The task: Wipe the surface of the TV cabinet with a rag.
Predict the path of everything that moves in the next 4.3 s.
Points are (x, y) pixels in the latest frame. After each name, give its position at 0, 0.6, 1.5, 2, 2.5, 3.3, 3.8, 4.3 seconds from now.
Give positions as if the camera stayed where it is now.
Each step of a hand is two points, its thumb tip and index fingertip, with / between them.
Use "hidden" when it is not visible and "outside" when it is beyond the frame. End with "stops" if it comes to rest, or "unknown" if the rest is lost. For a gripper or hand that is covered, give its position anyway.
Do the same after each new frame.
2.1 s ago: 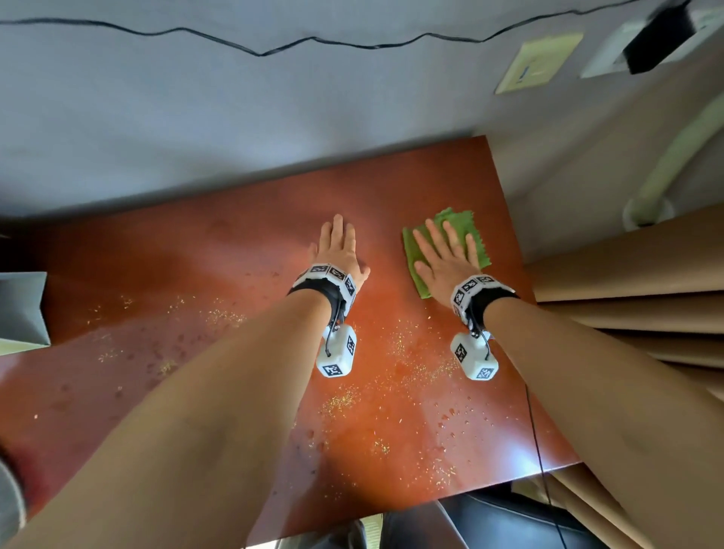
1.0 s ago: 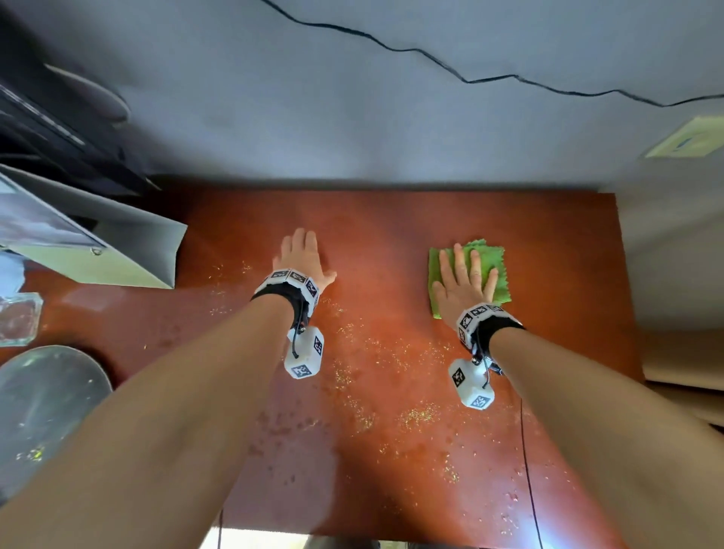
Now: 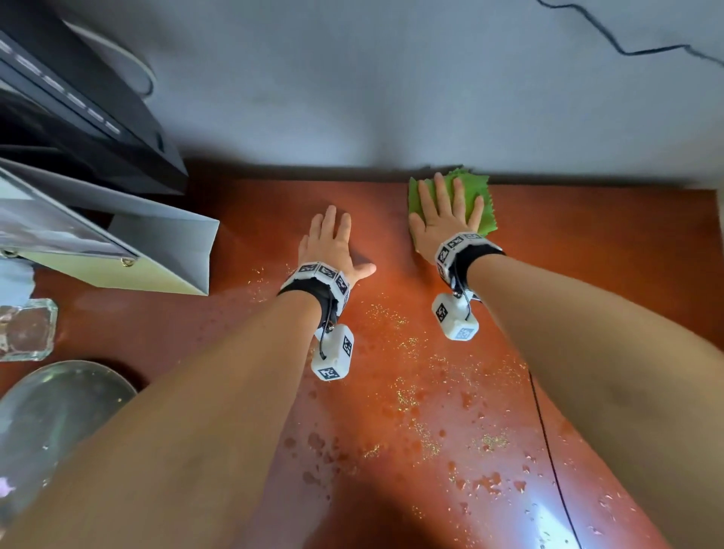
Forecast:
green rag: (451, 205) (468, 229) (412, 240) (397, 237) (356, 235) (265, 273) (279, 240) (270, 284)
left hand: (372, 265)/(346, 214) (362, 257)/(345, 212) (365, 256)/(346, 211) (281, 296)/(275, 277) (190, 322)/(152, 314) (177, 314)/(140, 289) stops
right hand: (415, 215)/(423, 185) (432, 242)/(437, 213) (382, 260)/(378, 231) (372, 256)/(364, 226) (329, 252)/(320, 223) (256, 300)/(238, 275) (253, 267)/(253, 236) (251, 311)/(241, 281)

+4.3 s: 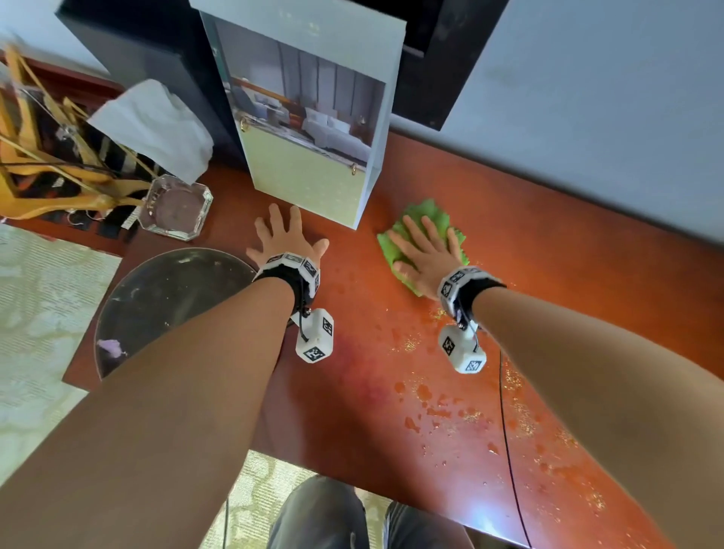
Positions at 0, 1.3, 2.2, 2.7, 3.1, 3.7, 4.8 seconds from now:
green rag: (421, 241) (363, 279) (303, 283) (337, 298) (312, 283) (384, 303) (482, 242)
left hand: (324, 240)/(292, 207) (287, 273)/(290, 244) (275, 286)/(270, 249) (288, 298)/(271, 254) (290, 301)/(271, 253) (338, 285)/(334, 258) (404, 291)/(424, 232)
right hand: (395, 259)/(390, 230) (346, 308)/(332, 279) (314, 285)/(294, 284) (331, 295)/(320, 283) (326, 283)/(308, 281) (379, 301)/(369, 280) (496, 244)/(479, 243)

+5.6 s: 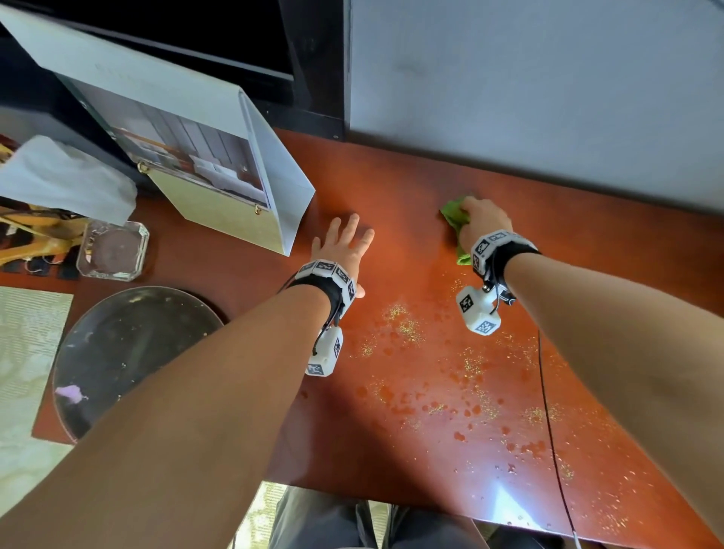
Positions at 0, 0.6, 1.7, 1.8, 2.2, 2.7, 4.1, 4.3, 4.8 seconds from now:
green rag: (458, 226) (384, 321) (424, 319) (430, 321) (509, 267) (458, 338) (479, 361) (494, 358) (580, 330)
left hand: (356, 293)/(368, 231) (358, 293)/(368, 230) (401, 294)/(404, 232) (402, 295)/(404, 233) (399, 294)/(403, 232) (405, 293)/(404, 236) (470, 329)/(482, 265) stops
right hand: (471, 228)/(456, 210) (384, 322)/(373, 307) (428, 318)/(417, 308) (430, 316)/(420, 303) (519, 272)/(507, 246) (471, 335)/(453, 331) (487, 366)/(471, 348) (501, 351)/(488, 332) (604, 339)/(587, 309)

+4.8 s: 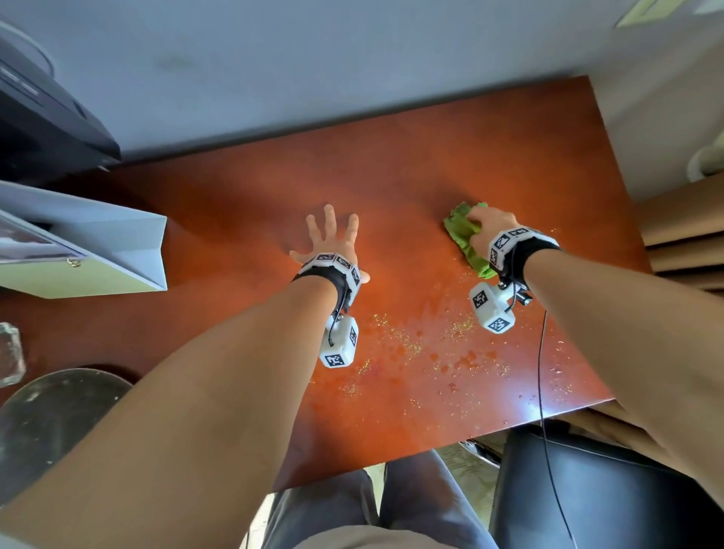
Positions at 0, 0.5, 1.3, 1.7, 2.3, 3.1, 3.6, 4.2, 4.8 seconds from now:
green rag: (466, 239) (420, 302) (549, 211) (502, 265) (582, 236) (520, 275) (626, 279) (562, 301) (613, 331)
left hand: (364, 283)/(354, 220) (366, 280)/(353, 216) (455, 277)/(451, 216) (455, 277)/(450, 215) (498, 266)/(493, 210) (495, 269)/(494, 212) (524, 286)/(533, 228) (515, 284)/(531, 230) (553, 303)/(570, 251)
right hand: (486, 238)/(466, 217) (431, 299)/(412, 284) (569, 210)/(556, 190) (517, 261)/(501, 253) (594, 225)/(587, 215) (538, 271)/(520, 256) (640, 280)/(637, 262) (572, 290)/(561, 285) (626, 337)/(616, 315)

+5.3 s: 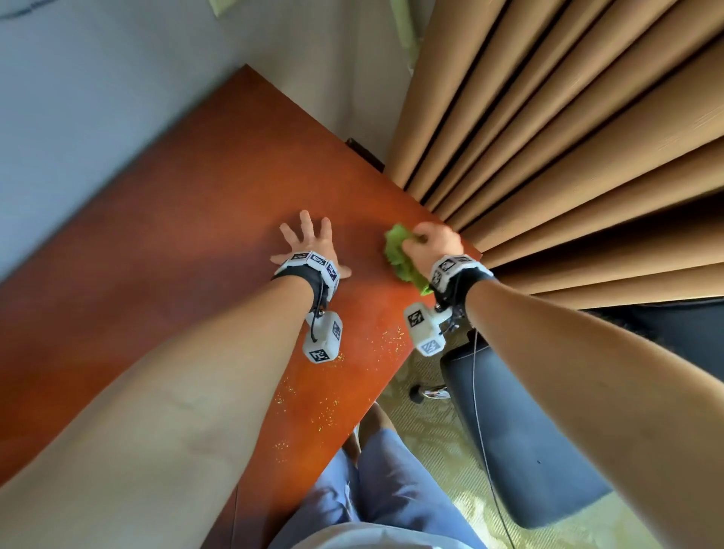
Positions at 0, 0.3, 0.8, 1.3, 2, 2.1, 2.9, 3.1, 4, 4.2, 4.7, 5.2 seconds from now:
green rag: (403, 257) (434, 265) (373, 338) (383, 263) (305, 260) (319, 253) (244, 309) (249, 288) (186, 339) (188, 342) (187, 434) (144, 375)
left hand: (347, 276)/(325, 223) (351, 280)/(326, 222) (345, 282)/(329, 227) (287, 276)/(260, 233) (243, 300)/(217, 263) (242, 315)/(214, 272) (163, 357)/(151, 334) (157, 385)/(123, 360) (134, 423)/(79, 411) (133, 429)/(79, 417) (102, 462)/(63, 450) (85, 509)/(43, 498)
right hand: (406, 241)/(405, 237) (442, 267)/(435, 253) (375, 332)/(365, 317) (388, 260)/(386, 248) (299, 248)/(296, 244) (317, 247)/(315, 239) (229, 301)/(229, 300) (238, 279)/(239, 271) (168, 327)/(169, 330) (178, 334)/(176, 330) (169, 438)/(178, 429) (139, 363)/(127, 360)

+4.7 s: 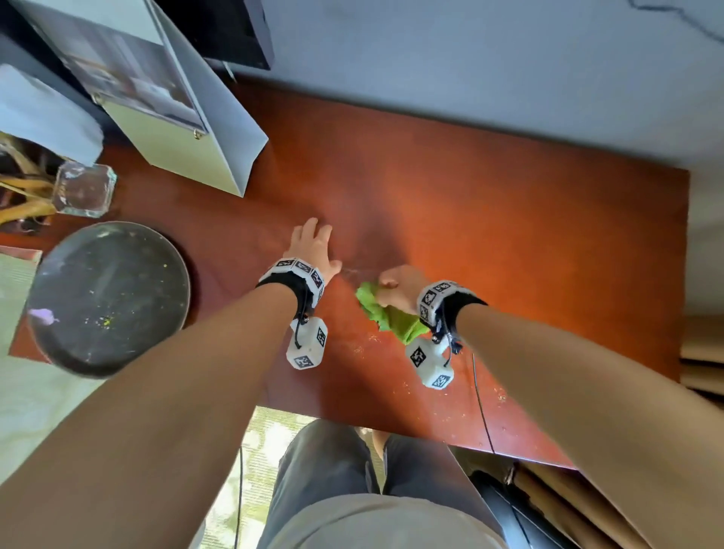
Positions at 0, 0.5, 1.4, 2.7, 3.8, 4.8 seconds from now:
green rag: (389, 312) (402, 250) (370, 234) (277, 315) (273, 343) (383, 280)
left hand: (336, 262)/(327, 229) (295, 268)/(286, 234) (279, 266)/(258, 228) (241, 297)/(216, 258) (248, 350)/(208, 287) (360, 258)/(364, 251)
right hand: (381, 302)/(387, 303) (415, 243)/(405, 231) (383, 225)/(373, 216) (280, 316)/(271, 309) (284, 329)/(272, 342) (391, 236)/(371, 257)

